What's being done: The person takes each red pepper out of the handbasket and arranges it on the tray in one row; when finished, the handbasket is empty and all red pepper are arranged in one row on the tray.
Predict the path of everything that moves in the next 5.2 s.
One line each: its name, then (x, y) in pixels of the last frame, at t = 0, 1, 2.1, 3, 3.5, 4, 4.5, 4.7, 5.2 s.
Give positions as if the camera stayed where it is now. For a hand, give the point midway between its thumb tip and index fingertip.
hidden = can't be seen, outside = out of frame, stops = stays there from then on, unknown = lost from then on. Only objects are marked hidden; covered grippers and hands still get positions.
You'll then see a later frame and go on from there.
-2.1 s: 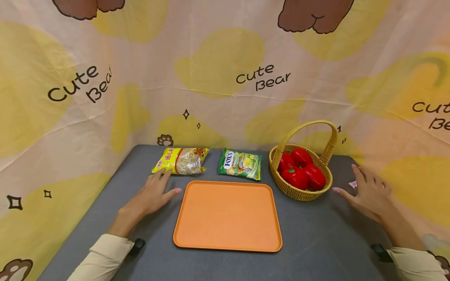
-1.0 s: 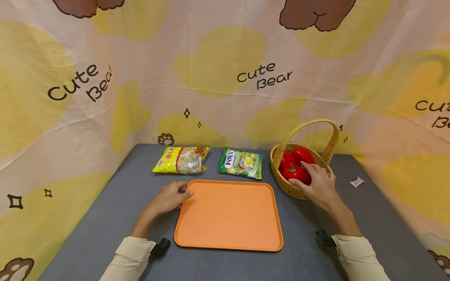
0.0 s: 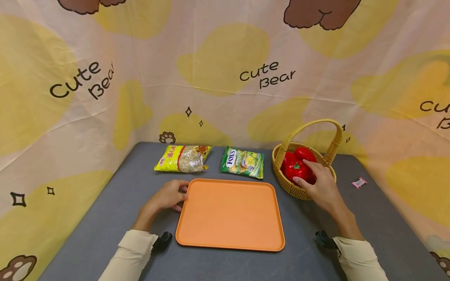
red bell pepper: (297, 172) (270, 172) (225, 184) (202, 185) stops
right hand: (297, 170) (272, 174) (226, 183) (203, 183) (201, 182) (201, 182) (220, 179) (233, 176) (270, 165)

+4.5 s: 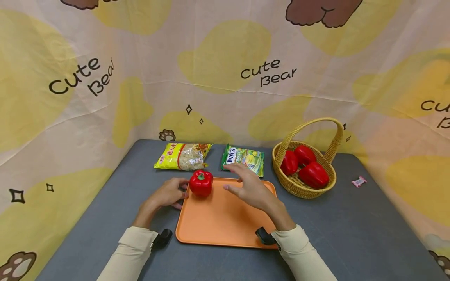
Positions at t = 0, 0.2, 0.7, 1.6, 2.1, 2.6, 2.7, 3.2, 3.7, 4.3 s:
red bell pepper: (314, 176) (314, 176) (314, 176) (312, 174) (310, 175) (309, 176) (309, 176) (309, 168) (300, 164) (269, 169)
right hand: (220, 177) (233, 174) (271, 163) (308, 166) (305, 169) (304, 170) (304, 170) (308, 161) (304, 159) (272, 167)

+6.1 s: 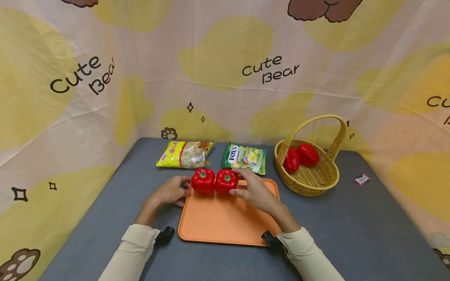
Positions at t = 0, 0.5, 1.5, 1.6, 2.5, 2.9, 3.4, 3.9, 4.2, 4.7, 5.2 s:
red bell pepper: (291, 160) (291, 160) (291, 160) (291, 160) (291, 160) (291, 160) (292, 161) (291, 163) (291, 164) (292, 165) (299, 166)
right hand: (228, 181) (228, 181) (232, 179) (235, 178) (291, 157) (294, 148) (291, 150) (292, 156) (292, 158) (292, 159) (300, 159)

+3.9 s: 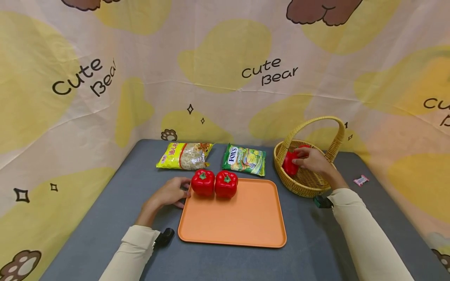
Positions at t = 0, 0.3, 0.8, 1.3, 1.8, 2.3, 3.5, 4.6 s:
red bell pepper: (290, 164) (290, 165) (292, 166) (298, 166) (300, 165) (282, 173) (255, 183) (252, 185)
right hand: (291, 157) (291, 159) (291, 160) (299, 160) (301, 164) (282, 171) (254, 182) (253, 184)

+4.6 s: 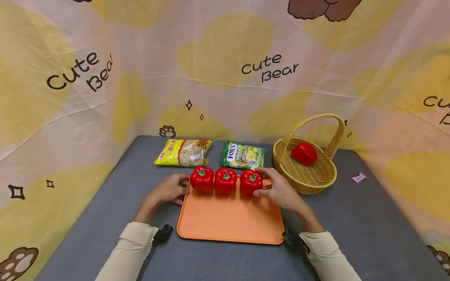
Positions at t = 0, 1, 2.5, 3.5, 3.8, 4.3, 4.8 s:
right hand: (252, 181) (253, 178) (300, 141) (297, 146) (297, 151) (297, 156) (301, 155)

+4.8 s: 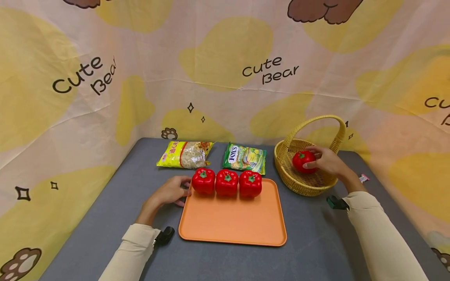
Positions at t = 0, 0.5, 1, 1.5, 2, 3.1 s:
red bell pepper: (304, 162) (308, 161) (307, 164) (291, 172) (281, 180) (274, 185)
right hand: (302, 157) (309, 158) (309, 162) (294, 171) (282, 178) (276, 184)

